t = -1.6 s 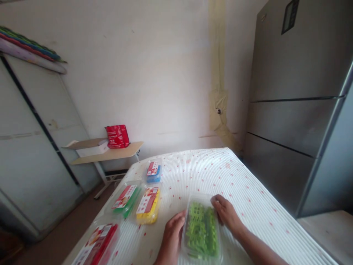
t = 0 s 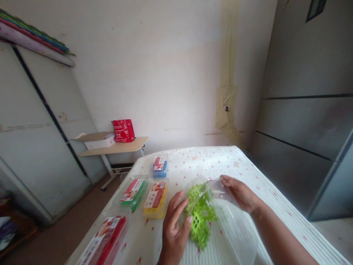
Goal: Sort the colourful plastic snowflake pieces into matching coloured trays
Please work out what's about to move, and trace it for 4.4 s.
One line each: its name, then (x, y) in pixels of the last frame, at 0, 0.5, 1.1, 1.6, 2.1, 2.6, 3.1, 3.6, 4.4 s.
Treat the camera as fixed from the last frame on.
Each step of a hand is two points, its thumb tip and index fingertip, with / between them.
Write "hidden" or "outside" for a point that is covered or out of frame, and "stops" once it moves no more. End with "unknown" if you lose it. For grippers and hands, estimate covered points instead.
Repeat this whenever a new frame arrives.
large clear plastic tray: (194, 210) (195, 207) (192, 206) (183, 199) (189, 201) (192, 197) (196, 204) (204, 207) (236, 173)
plain clear plastic lid: (232, 221) (230, 221) (225, 219) (223, 212) (191, 204) (190, 204) (194, 208) (198, 208) (190, 193)
lime green plastic pieces: (200, 215) (205, 230) (205, 236) (207, 242) stops
left hand: (189, 219)/(186, 201) (186, 217)/(181, 198) (185, 218)/(180, 200) (178, 210)/(166, 194) (172, 203)/(172, 192) (175, 203)/(176, 193) (179, 206)/(185, 198) (186, 209)/(187, 199) (188, 210)/(187, 197)
right hand: (221, 182)/(222, 186) (220, 182)/(220, 186) (220, 182)/(220, 184) (224, 176)/(225, 181) (229, 175)/(233, 176) (217, 187)/(216, 188) (212, 204)/(205, 203) (214, 197)/(209, 190) (251, 179)/(247, 171)

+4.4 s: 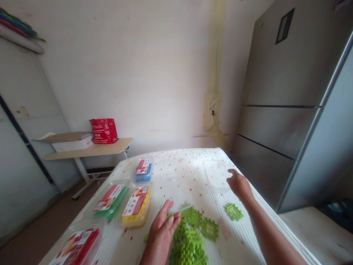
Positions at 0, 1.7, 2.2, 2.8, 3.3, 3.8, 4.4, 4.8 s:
small clear plastic tray: (137, 208) (137, 208) (134, 207) (153, 218) (164, 223) (166, 225) (166, 228) (163, 228)
small clear lid with label: (136, 201) (136, 201) (135, 202) (157, 205) (172, 216) (177, 213) (194, 201) (194, 206)
yellow snowflake pieces: (136, 211) (136, 211) (132, 212) (151, 225) (160, 224) (166, 226) (171, 227) (174, 232)
right hand: (231, 179)/(228, 171) (188, 209)/(183, 198) (139, 224)/(141, 224) (174, 217)/(169, 216) (182, 256)/(183, 236) (186, 225)/(196, 230) (209, 203)/(215, 211) (206, 205)/(213, 211)

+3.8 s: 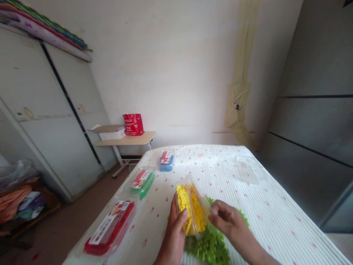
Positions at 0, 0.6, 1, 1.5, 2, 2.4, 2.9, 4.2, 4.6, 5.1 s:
small clear plastic tray: (189, 211) (189, 213) (186, 212) (187, 212) (184, 212) (188, 206) (194, 206) (186, 205) (184, 203) (193, 194)
small clear lid with label: (200, 202) (217, 194) (216, 199) (218, 197) (217, 195) (219, 193) (220, 193) (207, 201) (199, 203) (200, 201)
yellow snowflake pieces: (190, 211) (194, 213) (196, 217) (200, 225) (202, 232) (204, 229) stops
left hand: (185, 208)/(176, 191) (182, 212)/(178, 193) (177, 210)/(176, 191) (177, 213)/(177, 192) (176, 217)/(175, 190) (188, 215)/(175, 186) (201, 226)/(180, 190) (165, 206)/(175, 189) (165, 207)/(173, 191) (167, 209)/(175, 191)
right hand: (209, 215)/(219, 221) (233, 199)/(240, 208) (230, 201)/(236, 208) (232, 197)/(237, 206) (231, 199)/(238, 206) (232, 197)/(236, 206) (229, 203)/(227, 202) (217, 216)/(215, 221) (212, 236)/(202, 225) (212, 224)/(206, 219)

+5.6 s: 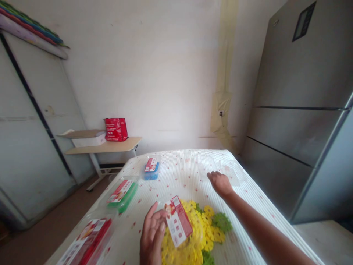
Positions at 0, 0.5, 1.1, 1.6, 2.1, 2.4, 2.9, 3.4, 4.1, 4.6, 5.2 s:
small clear lid with label: (178, 221) (179, 221) (180, 204) (172, 181) outside outside (130, 216) outside outside outside outside
left hand: (160, 221)/(155, 205) (164, 222)/(159, 206) (153, 218)/(142, 202) outside/(86, 260) outside outside outside outside outside outside outside
right hand: (213, 178)/(210, 179) (209, 180)/(204, 176) (187, 199)/(187, 195) (175, 190)/(181, 189) (131, 256)/(135, 260) outside (145, 224)/(143, 202) outside/(150, 224) (134, 252)/(135, 263) outside outside

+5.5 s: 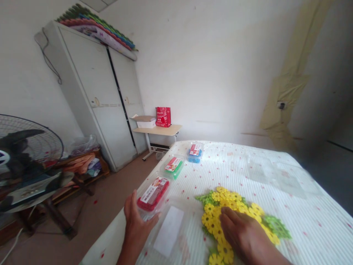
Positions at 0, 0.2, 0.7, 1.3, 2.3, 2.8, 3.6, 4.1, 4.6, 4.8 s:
clear plastic tray: (153, 197) (154, 196) (154, 197) (205, 207) (239, 201) (231, 198) (234, 195) (232, 191) (229, 183) (229, 186)
clear lid with label: (153, 191) (154, 190) (153, 191) (204, 198) (243, 191) (246, 183) (245, 182) (247, 182) (250, 182) (250, 181)
red plastic pieces: (154, 197) (155, 196) (154, 197) (203, 208) (225, 201) (226, 198) (240, 213) (235, 220) (229, 216) (229, 216)
left hand: (155, 208)/(134, 190) (156, 205)/(139, 189) (151, 208)/(143, 195) (193, 218)/(190, 190) (220, 211)/(217, 178) (218, 205)/(238, 191) (220, 205)/(250, 207) (215, 204)/(245, 210) (211, 197)/(237, 198) (214, 201)/(245, 210)
right hand: (224, 221)/(226, 231) (241, 223)/(243, 233) (243, 222)/(246, 231) (240, 218)/(230, 194) (280, 213)/(272, 198) (269, 206)/(261, 200) (267, 206)/(259, 201) (269, 205)/(260, 201) (271, 205)/(263, 201) (273, 204)/(263, 200)

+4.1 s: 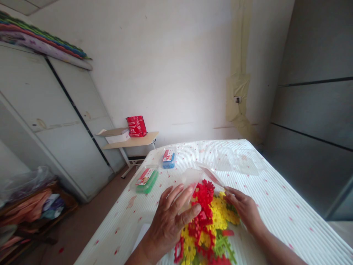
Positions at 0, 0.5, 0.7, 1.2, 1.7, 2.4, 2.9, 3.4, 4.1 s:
clear plastic tray: (190, 191) (186, 185) (185, 188) (181, 171) (193, 158) (201, 158) (202, 158) (200, 160) (198, 164)
clear lid with label: (211, 176) (213, 175) (213, 174) (223, 165) (241, 157) (240, 157) (232, 160) (196, 185) (137, 246)
left hand: (180, 209)/(199, 207) (175, 203)/(188, 200) (178, 206)/(195, 208) (179, 182)/(174, 165) (198, 164)/(190, 162) (201, 168)/(203, 167) (201, 167)/(203, 160) (182, 183)/(183, 175) (126, 231)/(132, 227)
right hand: (227, 192)/(223, 190) (228, 192)/(225, 189) (229, 191)/(225, 188) (238, 185)/(234, 182) (251, 179)/(247, 176) (250, 178)/(246, 176) (245, 180)/(241, 178) (219, 200)/(210, 200) (222, 201)/(218, 204)

